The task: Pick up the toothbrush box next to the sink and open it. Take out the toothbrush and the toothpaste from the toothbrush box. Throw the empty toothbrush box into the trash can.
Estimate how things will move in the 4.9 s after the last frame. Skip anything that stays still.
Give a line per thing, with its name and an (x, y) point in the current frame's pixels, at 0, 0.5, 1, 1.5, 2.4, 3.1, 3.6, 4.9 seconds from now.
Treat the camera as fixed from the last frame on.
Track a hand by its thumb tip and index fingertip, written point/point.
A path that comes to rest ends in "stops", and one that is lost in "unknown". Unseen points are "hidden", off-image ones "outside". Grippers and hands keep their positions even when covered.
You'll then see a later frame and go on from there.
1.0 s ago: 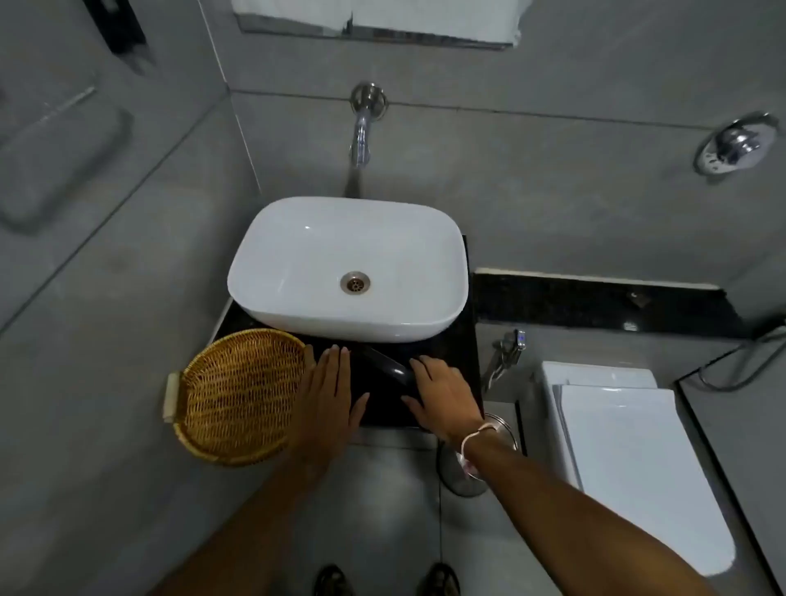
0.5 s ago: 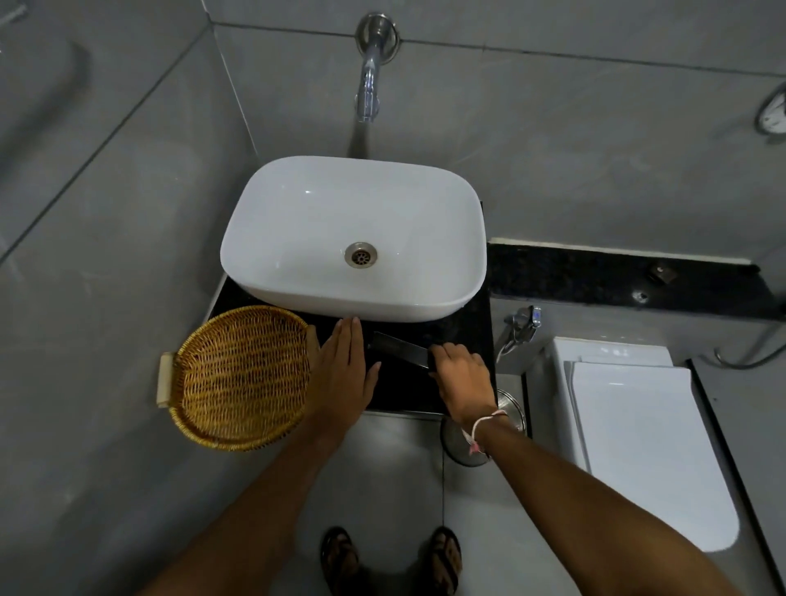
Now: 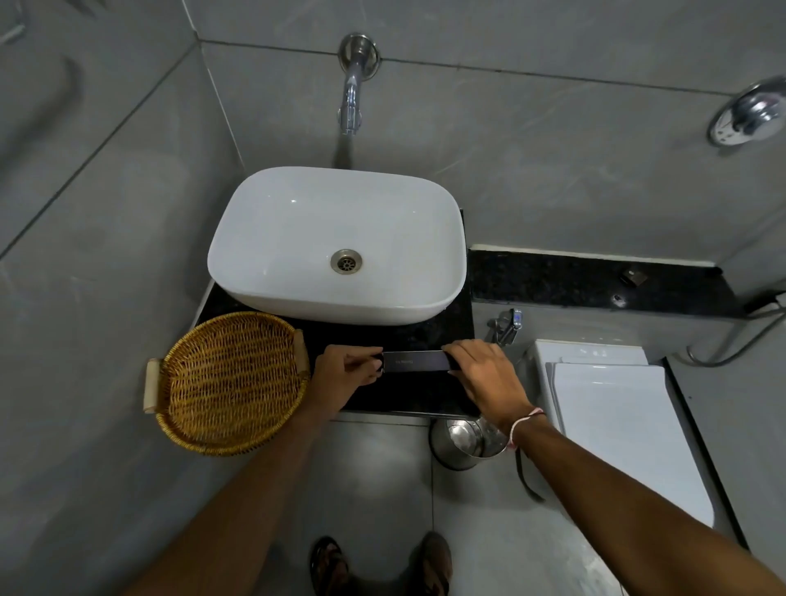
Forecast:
dark gray toothbrush box: (420, 361) (425, 363) (429, 351) (435, 330) (455, 298) (443, 389) (534, 416) (470, 437)
small toothpaste tube with red cap: hidden hidden hidden hidden (375, 353) (373, 361) (405, 360) (473, 337)
white toothbrush: hidden hidden hidden hidden hidden hidden (440, 349) (501, 330)
left hand: (374, 365)/(375, 349) (382, 373)/(385, 360) (385, 365)/(390, 353) (389, 361)/(391, 342) (368, 355)/(373, 349) (367, 360)/(369, 354) (405, 361)/(406, 350) (478, 337)/(468, 329)
right hand: (456, 370)/(448, 347) (457, 371)/(451, 346) (467, 352)/(451, 323) (488, 311)/(502, 303) (477, 284)/(500, 271) (467, 424)/(476, 400) (536, 463)/(547, 456) (521, 395)/(531, 391)

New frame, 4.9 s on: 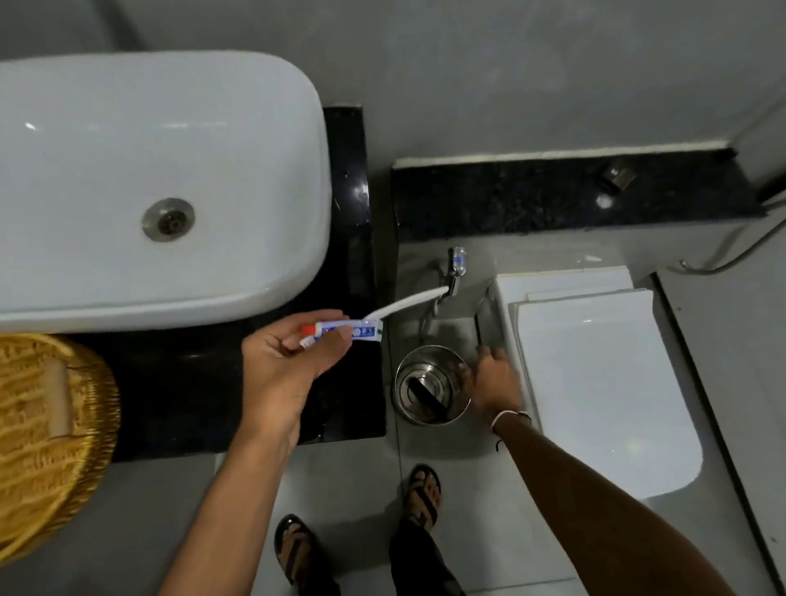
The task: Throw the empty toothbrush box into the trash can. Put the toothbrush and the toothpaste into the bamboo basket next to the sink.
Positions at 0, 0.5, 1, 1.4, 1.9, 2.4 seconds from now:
small toothpaste tube with red cap: (344, 331) (231, 381) outside outside outside outside
white toothbrush: (391, 310) (280, 386) (145, 399) outside outside outside
left hand: (348, 332)/(339, 315) (232, 381)/(234, 368) outside outside outside outside
right hand: (465, 365)/(480, 355) (304, 395)/(292, 370) (152, 413)/(158, 414) outside outside outside/(7, 379)

